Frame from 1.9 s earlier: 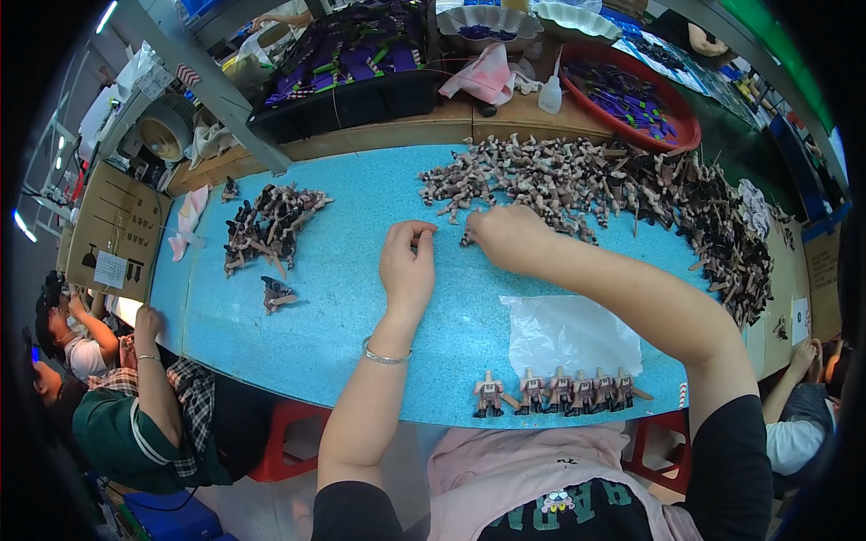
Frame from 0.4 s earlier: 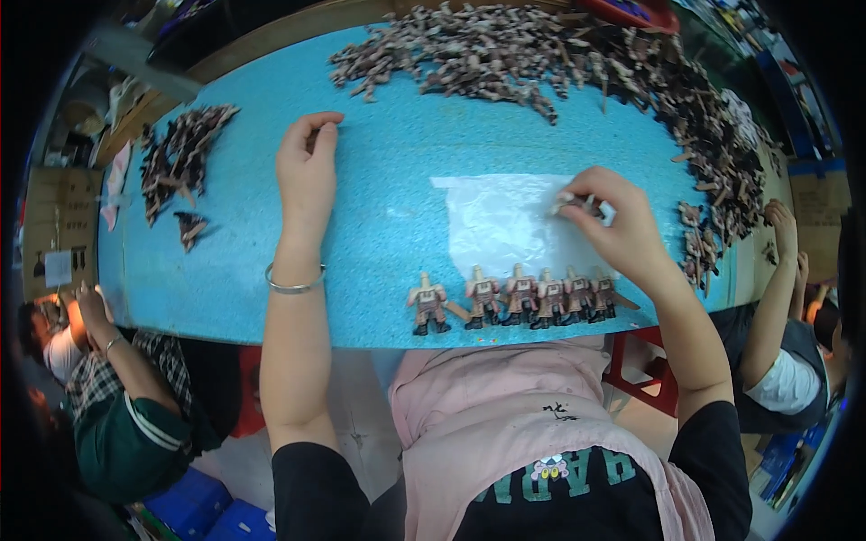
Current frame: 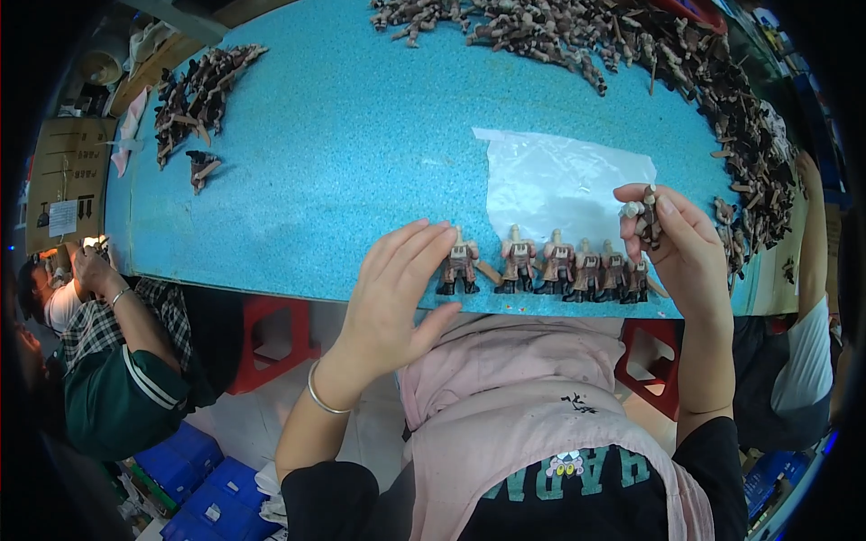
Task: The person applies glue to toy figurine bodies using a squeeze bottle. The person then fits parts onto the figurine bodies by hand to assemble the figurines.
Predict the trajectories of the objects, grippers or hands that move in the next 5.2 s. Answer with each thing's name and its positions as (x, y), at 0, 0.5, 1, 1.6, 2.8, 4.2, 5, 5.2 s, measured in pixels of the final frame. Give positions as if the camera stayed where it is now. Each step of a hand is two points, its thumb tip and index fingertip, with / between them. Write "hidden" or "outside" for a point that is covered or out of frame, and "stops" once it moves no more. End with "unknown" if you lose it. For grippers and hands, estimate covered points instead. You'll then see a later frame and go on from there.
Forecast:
brown figurine body with sword: (460, 261) (444, 329) (462, 334) (465, 332) (473, 376) (477, 360) (424, 322) (418, 320)
small gray-brown figurine part: (643, 216) (508, 339) (466, 347) (466, 346) (462, 375) (471, 371) (432, 331) (426, 328)
small gray-brown figurine part: hidden hidden hidden hidden hidden (603, 82) (616, 64) (614, 145)
left hand: (444, 294)/(451, 234) (441, 358)/(429, 295) (461, 364)/(460, 309) (455, 347)/(456, 321) (461, 382)/(460, 362) (484, 402)/(476, 359) (436, 356)/(426, 316) (430, 351)/(422, 312)
right hand: (660, 198)/(620, 192) (525, 362)/(511, 332) (485, 364)/(470, 338) (480, 361)/(476, 337) (484, 377)/(484, 381) (485, 384)/(475, 349) (607, 68)/(605, 58) (602, 137)/(597, 122)

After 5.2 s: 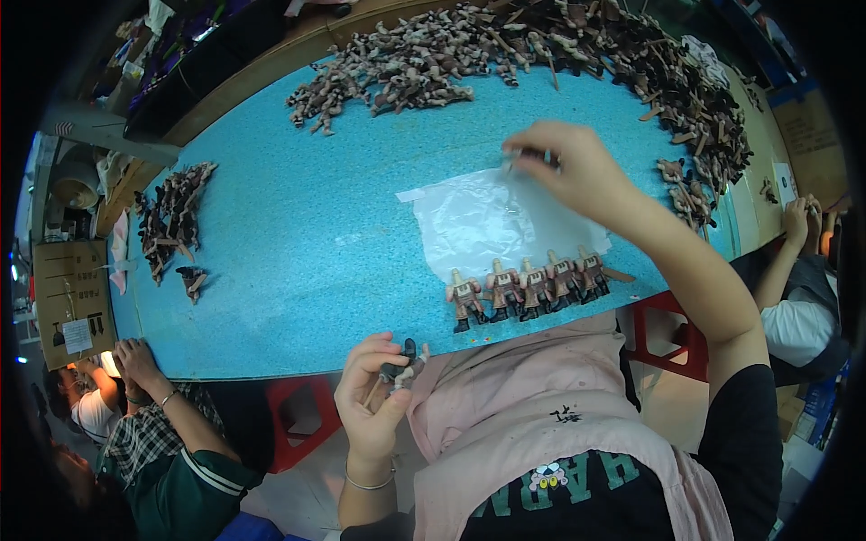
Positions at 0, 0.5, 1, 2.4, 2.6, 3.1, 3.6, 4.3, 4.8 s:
brown figurine body with sword: (399, 369) (370, 341) (214, 260) stops
brown figurine body with sword: (465, 300) (465, 300) (465, 300) (448, 358) (447, 359) (423, 361) (462, 395) (472, 385) (470, 383)
small gray-brown figurine part: (407, 375) (380, 344) hidden hidden hidden hidden hidden hidden hidden
small gray-brown figurine part: (530, 158) (534, 207) (547, 204) (451, 369) (449, 369) (425, 354) (451, 392) (468, 396) (468, 395)
left hand: (412, 393)/(403, 361) (389, 357)/(371, 329) (383, 315)/(361, 263) (444, 384)/(435, 337) (438, 372)/(434, 341) (408, 376)/(394, 352) (439, 386)/(444, 365) (475, 417)/(452, 362) (481, 416)/(465, 376)
right hand: (524, 152)/(516, 139) (535, 209)/(530, 202) (550, 195)/(535, 196) (466, 380)/(457, 362) (463, 380)/(455, 363) (484, 363)/(483, 292) (476, 398)/(490, 404) (481, 406)/(477, 365) (485, 392)/(471, 336)

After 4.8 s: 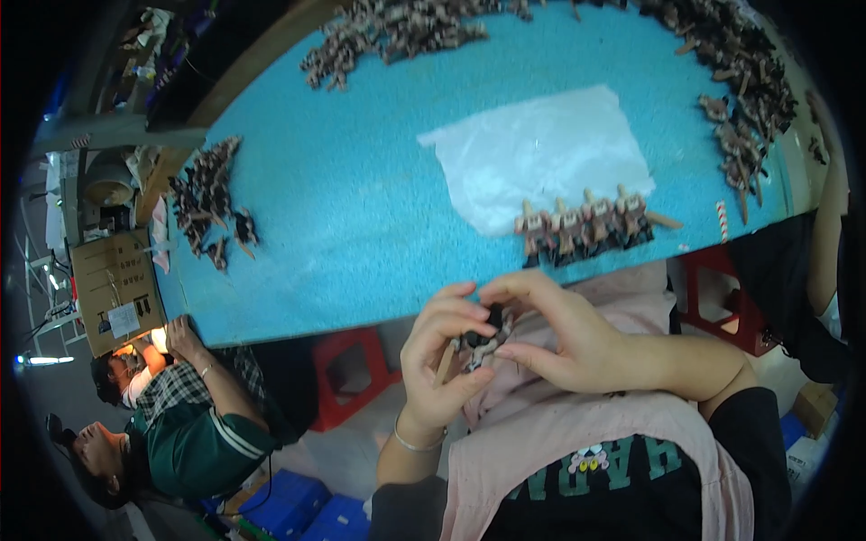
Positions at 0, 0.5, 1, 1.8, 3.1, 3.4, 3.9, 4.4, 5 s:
brown figurine body with sword: (483, 337) (450, 324) (440, 322) (381, 295) (255, 218) stops
brown figurine body with sword: (533, 233) (533, 233) (533, 233) (533, 233) (467, 256) (486, 315) (487, 311) (488, 313) (467, 318)
small gray-brown figurine part: (483, 350) (458, 332) (450, 328) (389, 300) hidden hidden hidden hidden hidden
small gray-brown figurine part: hidden hidden (508, 65) (552, 57) (578, 159) (514, 283) (494, 320) (497, 321) (479, 317)
left hand: (500, 375)/(487, 331) (465, 355)/(453, 317) (449, 352)/(444, 313) (412, 313)/(386, 285) (482, 288)/(456, 233) (498, 344)/(472, 283) (502, 340)/(476, 282) (486, 324)/(483, 300) (456, 340)/(442, 316)
right hand: (505, 349)/(488, 286) (472, 21)/(471, 9) (552, 41)/(525, 36) (552, 47)/(536, 40) (574, 154)/(563, 151) (531, 279)/(507, 275) (512, 331)/(501, 312) (511, 331)/(498, 314) (511, 315)/(502, 306)

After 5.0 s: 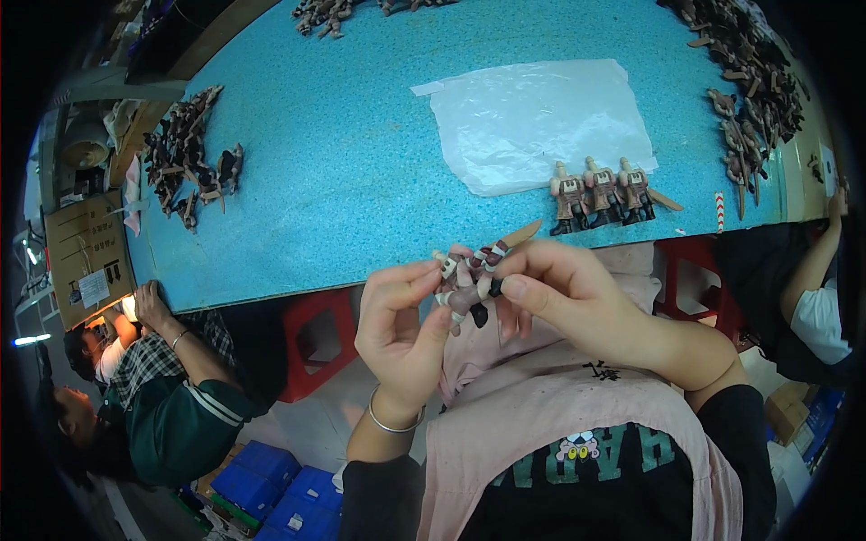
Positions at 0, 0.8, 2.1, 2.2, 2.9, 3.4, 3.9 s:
brown figurine body with sword: (463, 281) (483, 310) (409, 276) (405, 273) (208, 179) (204, 164) (204, 164)
small gray-brown figurine part: (470, 283) (484, 321) (412, 283) (411, 279) (230, 168) hidden hidden
small gray-brown figurine part: hidden hidden hidden outside (583, 4) (605, 93) (580, 98)
left hand: (444, 307)/(429, 279) (495, 339)/(434, 267) (423, 303)/(406, 268) (420, 297)/(404, 262) (238, 159)/(221, 157) (523, 236)/(527, 168) (547, 242)/(559, 175)
right hand: (508, 283)/(497, 272) (498, 337)/(497, 300) outside outside (584, 9)/outside (595, 96)/(585, 74) (574, 104)/(566, 90)

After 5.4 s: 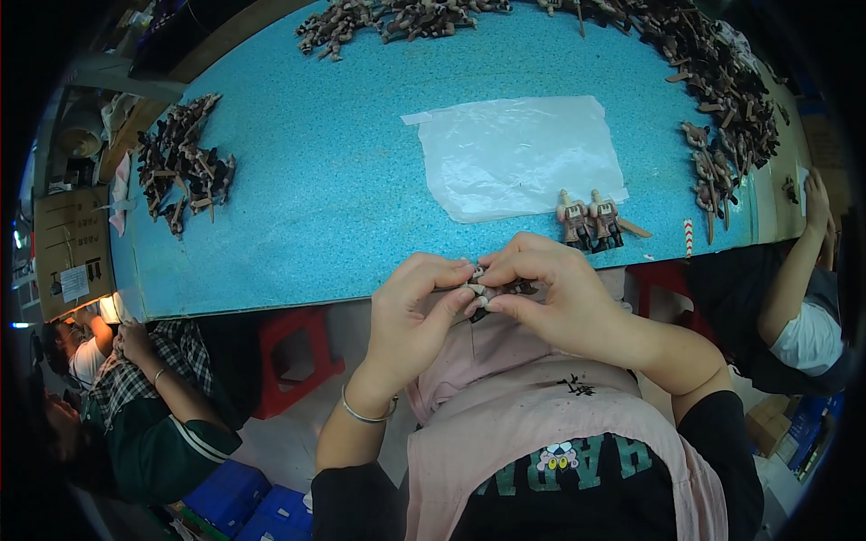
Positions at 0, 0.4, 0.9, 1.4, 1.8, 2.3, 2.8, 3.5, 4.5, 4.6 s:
brown figurine body with sword: (479, 287) (459, 277) (487, 326) (478, 313) (481, 320) (432, 283) (422, 281) (233, 212) stops
brown figurine body with sword: (574, 220) (574, 220) (574, 220) (574, 220) (574, 220) (574, 220) (574, 220) (574, 220) (489, 264) (489, 265)
small gray-brown figurine part: (491, 291) (465, 273) (478, 332) (477, 327) (477, 336) (442, 290) (435, 286) hidden hidden hidden
small gray-brown figurine part: hidden hidden hidden hidden hidden hidden (396, 28) (574, 136) (502, 275) (500, 277)
left hand: (466, 295)/(466, 275) (440, 298)/(428, 277) (476, 329)/(473, 301) (493, 354)/(482, 291) (503, 361)/(491, 306) (455, 311)/(439, 277) (447, 302)/(434, 272) (413, 219)/(404, 179) (487, 298)/(476, 241) (487, 299)/(477, 242)
right hand: (494, 308)/(490, 284) (508, 284)/(492, 283) (501, 323)/(519, 335) (493, 342)/(495, 297) (495, 334)/(476, 289) (463, 48)/(440, 30) (410, 32)/(403, 27) (565, 139)/(562, 127) (521, 281)/(500, 257) (517, 287)/(496, 263)

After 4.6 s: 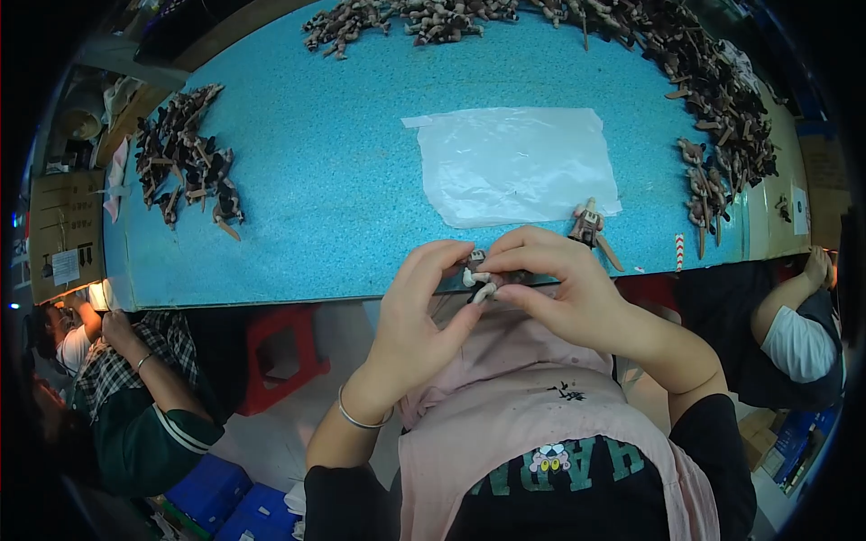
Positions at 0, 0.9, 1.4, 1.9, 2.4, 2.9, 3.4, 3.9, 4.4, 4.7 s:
brown figurine body with sword: (479, 270) (479, 275) (482, 278) (484, 281) (480, 280) (468, 305) (479, 327) (479, 320) (471, 322) (436, 293)
small gray-brown figurine part: (490, 283) (490, 285) (492, 288) (493, 287) (489, 285) (462, 295) (469, 325) (474, 333) (469, 334) (447, 300)
left hand: (476, 304)/(468, 248) (482, 309)/(469, 257) (484, 313)/(469, 260) (477, 309)/(471, 262) (470, 289)/(467, 265) (437, 319)/(431, 299) (475, 329)/(462, 301) (487, 362)/(479, 299) (491, 354)/(477, 303) (460, 330)/(443, 285)
right hand: (506, 293)/(486, 269) (500, 300)/(480, 276) (503, 306)/(481, 283) (502, 305)/(482, 281) (499, 308)/(481, 283) (502, 287)/(491, 303) (490, 315)/(497, 325) (487, 340)/(483, 286) (486, 330)/(470, 294) (485, 227)/(458, 194)

